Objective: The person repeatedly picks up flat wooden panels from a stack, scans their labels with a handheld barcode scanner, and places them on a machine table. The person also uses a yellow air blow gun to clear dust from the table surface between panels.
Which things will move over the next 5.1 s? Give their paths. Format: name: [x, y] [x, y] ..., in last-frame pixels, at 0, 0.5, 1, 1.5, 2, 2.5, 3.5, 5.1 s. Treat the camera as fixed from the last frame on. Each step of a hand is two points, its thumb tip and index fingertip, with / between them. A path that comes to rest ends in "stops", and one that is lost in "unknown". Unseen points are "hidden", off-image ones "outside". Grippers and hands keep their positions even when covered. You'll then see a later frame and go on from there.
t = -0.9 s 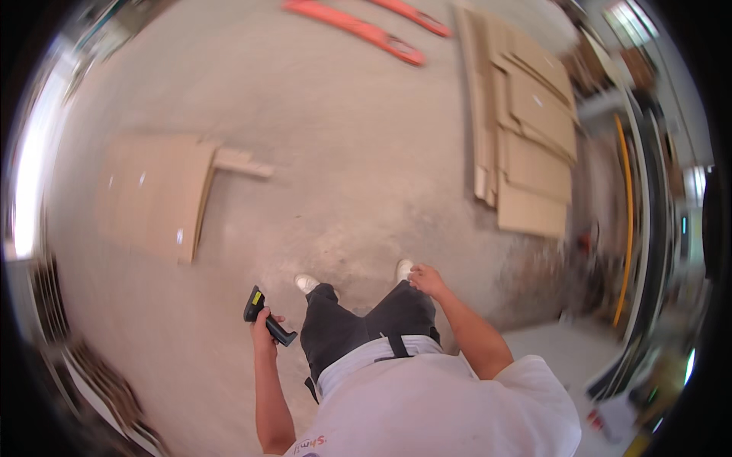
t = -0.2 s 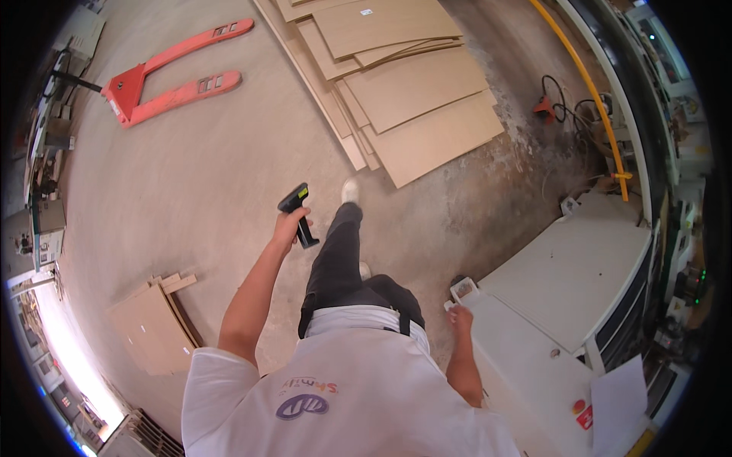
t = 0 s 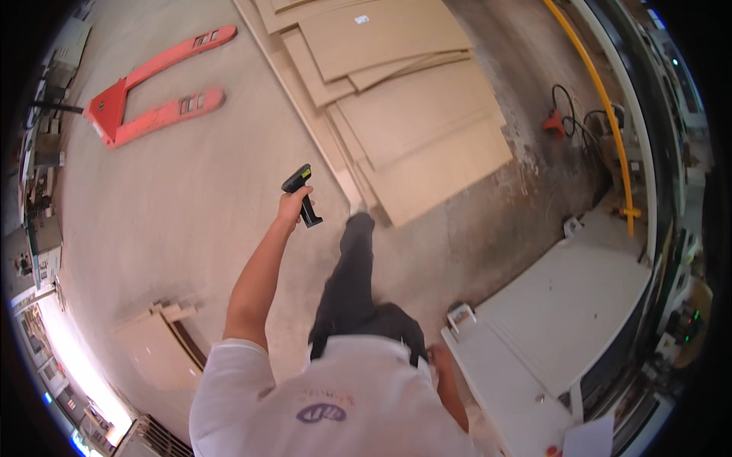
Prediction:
black handheld barcode scanner: [302, 192] [321, 72] [342, 116] [260, 224] [340, 216] [586, 75] [651, 107] [637, 84]
wooden panel with white label: [380, 34] [380, 34] [370, 50] [366, 99] [533, 174] [649, 194] [635, 155] [670, 95]
wooden panel with white label: hidden hidden hidden hidden hidden hidden [694, 209] [646, 172]
left hand: [309, 187]/[308, 195] [329, 68]/[326, 77] [348, 118]/[346, 118] [265, 220]/[268, 228] [350, 213]/[345, 212] [590, 74]/[587, 80] [655, 116]/[648, 111] [640, 79]/[635, 84]
right hand: [428, 350]/[426, 350] [469, 317]/[471, 316] [492, 161]/[494, 155] [441, 80]/[456, 92] [571, 229]/[563, 242] [614, 309]/[600, 316] [633, 250]/[624, 259] [656, 228]/[657, 235]

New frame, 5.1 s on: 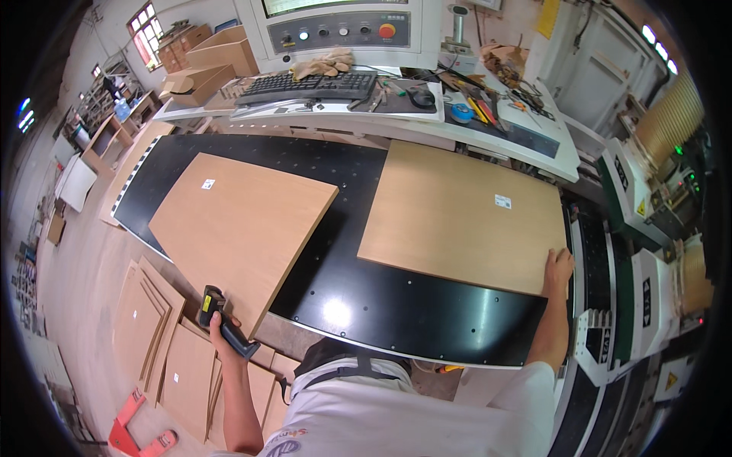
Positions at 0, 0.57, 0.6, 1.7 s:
black handheld barcode scanner: [222, 320] [303, 295] [309, 297] [184, 326]
wooden panel with white label: [238, 234] [284, 212] [289, 213] [441, 232]
wooden panel with white label: [467, 217] [407, 231] [407, 232] [212, 239]
left hand: [215, 311]/[228, 316] [300, 285]/[310, 293] [308, 289]/[317, 298] [177, 320]/[183, 319]
right hand: [551, 252]/[564, 249] [395, 271]/[416, 250] [381, 268]/[395, 252] [563, 268]/[566, 266]

